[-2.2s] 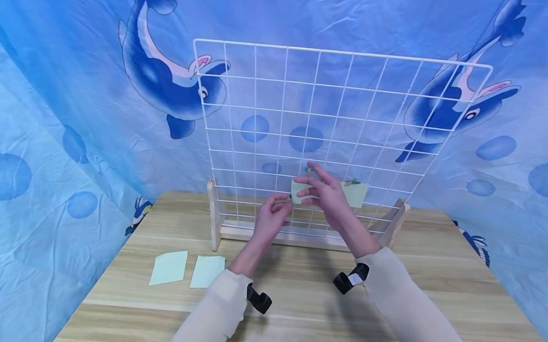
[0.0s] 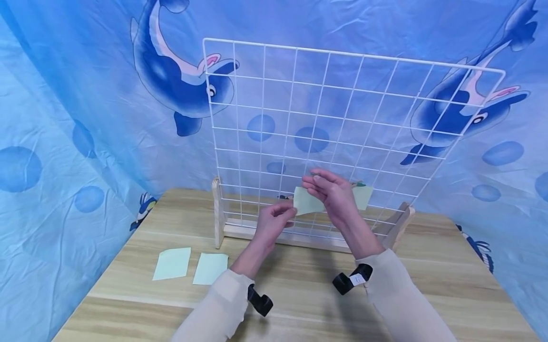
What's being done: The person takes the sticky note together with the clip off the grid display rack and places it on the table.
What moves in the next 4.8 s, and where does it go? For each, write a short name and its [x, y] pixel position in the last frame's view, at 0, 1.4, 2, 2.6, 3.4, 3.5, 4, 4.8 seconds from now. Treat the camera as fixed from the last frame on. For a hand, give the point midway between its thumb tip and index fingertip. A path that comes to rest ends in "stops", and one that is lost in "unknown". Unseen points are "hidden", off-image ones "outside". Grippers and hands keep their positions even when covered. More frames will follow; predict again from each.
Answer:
pale green sticky note: [307, 200] [289, 219] [285, 236] [277, 253] [266, 265] [265, 265] [261, 272] [263, 273]
small wooden clip with teal decoration: hidden [324, 207] [338, 234] [346, 257] [370, 299] [372, 303] [384, 323] [398, 338]
left hand: [292, 210] [271, 229] [265, 246] [256, 259] [241, 269] [240, 269] [233, 271] [228, 277]
right hand: [307, 174] [316, 210] [326, 234] [333, 255] [361, 302] [365, 307] [375, 330] outside

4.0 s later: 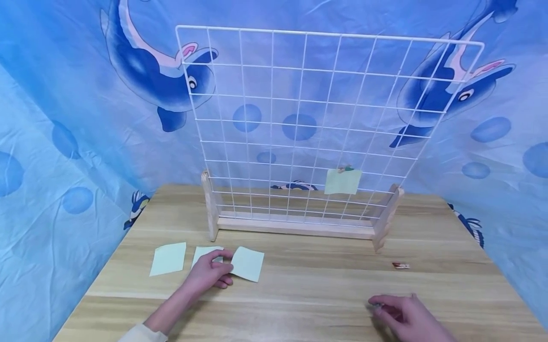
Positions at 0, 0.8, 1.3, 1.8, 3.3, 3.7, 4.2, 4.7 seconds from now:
small wooden clip with teal decoration: [376, 305] [390, 318] [391, 319] [389, 317] hidden [388, 314] stops
left hand: [227, 263] [222, 269] [219, 266] [220, 266] [249, 259] [266, 250] [286, 237] [303, 221]
right hand: [368, 311] [381, 325] [383, 325] [380, 321] [338, 277] [328, 263] [331, 244] [339, 223]

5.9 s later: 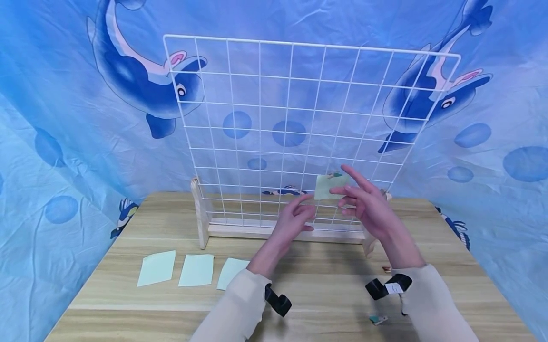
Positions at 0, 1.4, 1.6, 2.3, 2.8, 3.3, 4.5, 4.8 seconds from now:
pale green sticky note: [329, 187] [329, 187] [329, 187] [323, 186] [324, 188] [325, 189] [321, 208] [317, 216]
small wooden clip with green decoration: [334, 175] [334, 175] [334, 175] [334, 174] [335, 175] [335, 175] [342, 185] [341, 195]
left hand: [310, 202] [316, 199] [315, 199] [315, 199] [315, 199] [314, 199] [306, 219] [303, 226]
right hand: [340, 175] [329, 170] [329, 169] [329, 170] [330, 171] [329, 170] [335, 181] [336, 192]

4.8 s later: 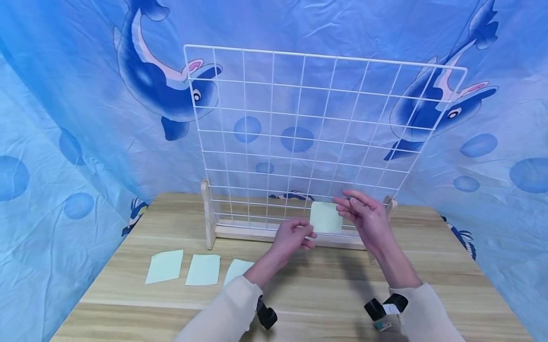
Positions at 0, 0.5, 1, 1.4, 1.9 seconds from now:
pale green sticky note: [325, 218] [321, 228] [313, 240] [303, 248] [293, 258]
small wooden clip with green decoration: [348, 199] [352, 215] [347, 239] [350, 253] [366, 264]
left hand: [310, 229] [305, 241] [298, 254] [289, 263] [280, 271]
right hand: [343, 196] [346, 213] [338, 240] [336, 252] [354, 264]

